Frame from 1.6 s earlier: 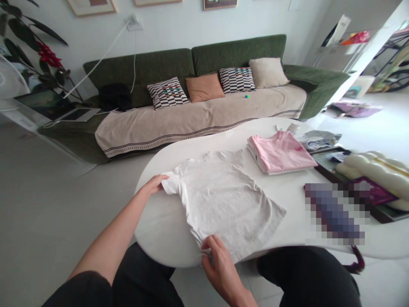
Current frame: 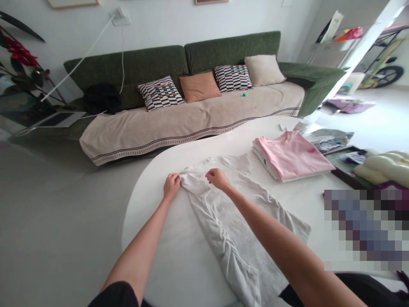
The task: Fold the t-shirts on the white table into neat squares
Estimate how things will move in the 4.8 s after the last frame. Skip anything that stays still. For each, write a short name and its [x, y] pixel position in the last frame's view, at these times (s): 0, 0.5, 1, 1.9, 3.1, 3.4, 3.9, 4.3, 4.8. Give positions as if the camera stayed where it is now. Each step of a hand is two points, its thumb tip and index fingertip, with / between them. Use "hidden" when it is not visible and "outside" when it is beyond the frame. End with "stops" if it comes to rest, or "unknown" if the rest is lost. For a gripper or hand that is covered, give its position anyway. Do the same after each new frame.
light grey t-shirt with blue lettering: [235, 223] [237, 228] [239, 226] [242, 231] [246, 222] [245, 222] [242, 220] [240, 219] [239, 230]
left hand: [178, 178]/[182, 176] [175, 178]/[180, 175] [180, 173]/[180, 175] [210, 188]/[209, 178] [212, 181]/[208, 171] [214, 182]/[208, 171] unknown
right hand: [209, 177]/[207, 180] [201, 169]/[201, 172] unknown

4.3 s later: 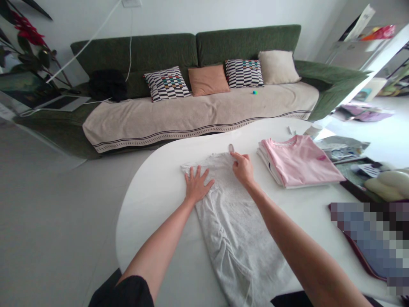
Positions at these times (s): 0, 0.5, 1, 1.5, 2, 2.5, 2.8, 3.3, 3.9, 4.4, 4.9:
light grey t-shirt with blue lettering: [238, 222] [235, 232] [236, 227] [226, 227] [222, 225] [220, 226] [220, 226] [220, 226] [220, 226] [221, 231] [232, 285]
left hand: [213, 181]/[208, 169] [210, 183]/[207, 174] [206, 171]/[206, 171] [201, 175]/[201, 173] [204, 179]/[202, 173] [233, 171]/[224, 160] [234, 168]/[228, 157] [233, 184]/[229, 170] [230, 246]/[224, 224] outside unknown
right hand: [236, 164]/[230, 153] [214, 189]/[202, 176] [293, 236]/[291, 232] [285, 269]/[265, 254] [276, 267]/[262, 244] [276, 269]/[264, 247] [272, 273]/[261, 250] [237, 220]/[235, 200] [281, 288]/[270, 262] outside outside

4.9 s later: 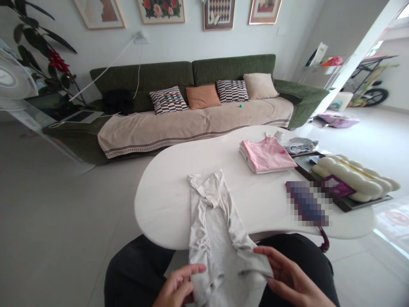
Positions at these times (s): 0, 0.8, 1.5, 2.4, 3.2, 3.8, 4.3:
light grey t-shirt with blue lettering: [216, 232] [211, 197] [208, 198] [211, 206] [200, 179] [218, 211] [220, 211]
right hand: [268, 278]/[254, 255] [221, 172]/[220, 172] [210, 185]/[211, 176] [205, 255]/[201, 219] [204, 171]/[199, 173] [249, 229]/[247, 228] [241, 212]/[241, 213]

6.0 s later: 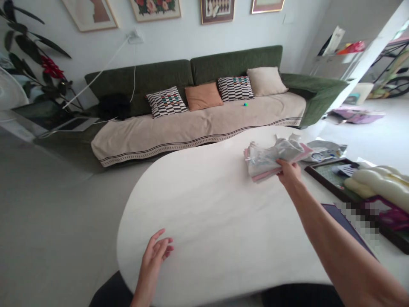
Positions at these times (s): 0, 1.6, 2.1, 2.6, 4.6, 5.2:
stack of folded pink and white shirts: [276, 162] [142, 241] [131, 259] stops
white t-shirt with blue picture print: hidden [161, 198] [161, 197] [156, 187] [241, 228] [266, 140]
left hand: [168, 239]/[164, 230] [164, 191]/[163, 185] [154, 195]/[154, 187] [145, 172]/[143, 164] [149, 131]/[150, 124] [192, 165]/[198, 160]
right hand: [276, 159]/[282, 158] [232, 306]/[222, 264] stops

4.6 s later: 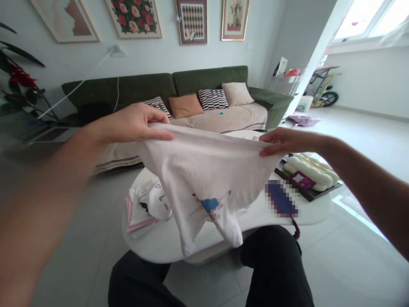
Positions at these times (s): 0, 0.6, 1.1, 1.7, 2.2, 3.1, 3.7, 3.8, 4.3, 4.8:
white t-shirt with blue picture print: [208, 177] [223, 141] [220, 192] [220, 192] [220, 192] [220, 192] [220, 192] [220, 192] [220, 195] [220, 197]
left hand: [171, 139]/[166, 136] [184, 155]/[187, 153] [184, 199]/[183, 192] unknown

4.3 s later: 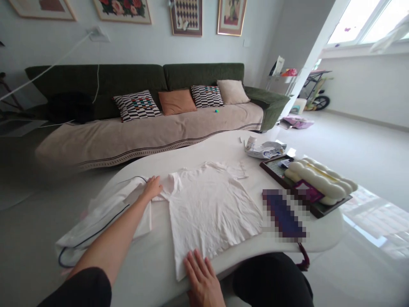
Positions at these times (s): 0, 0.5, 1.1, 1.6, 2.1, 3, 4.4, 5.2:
white t-shirt with blue picture print: [210, 209] [208, 213] [207, 220] [218, 212] [219, 211] [220, 213] [212, 221] [209, 221]
right hand: [195, 287]/[182, 261] [192, 293]/[183, 261] [175, 294]/[177, 297] [214, 258]/[214, 256] [218, 253]/[219, 253] [205, 297]/[201, 261] [245, 245]/[233, 234] [230, 217]/[221, 206]

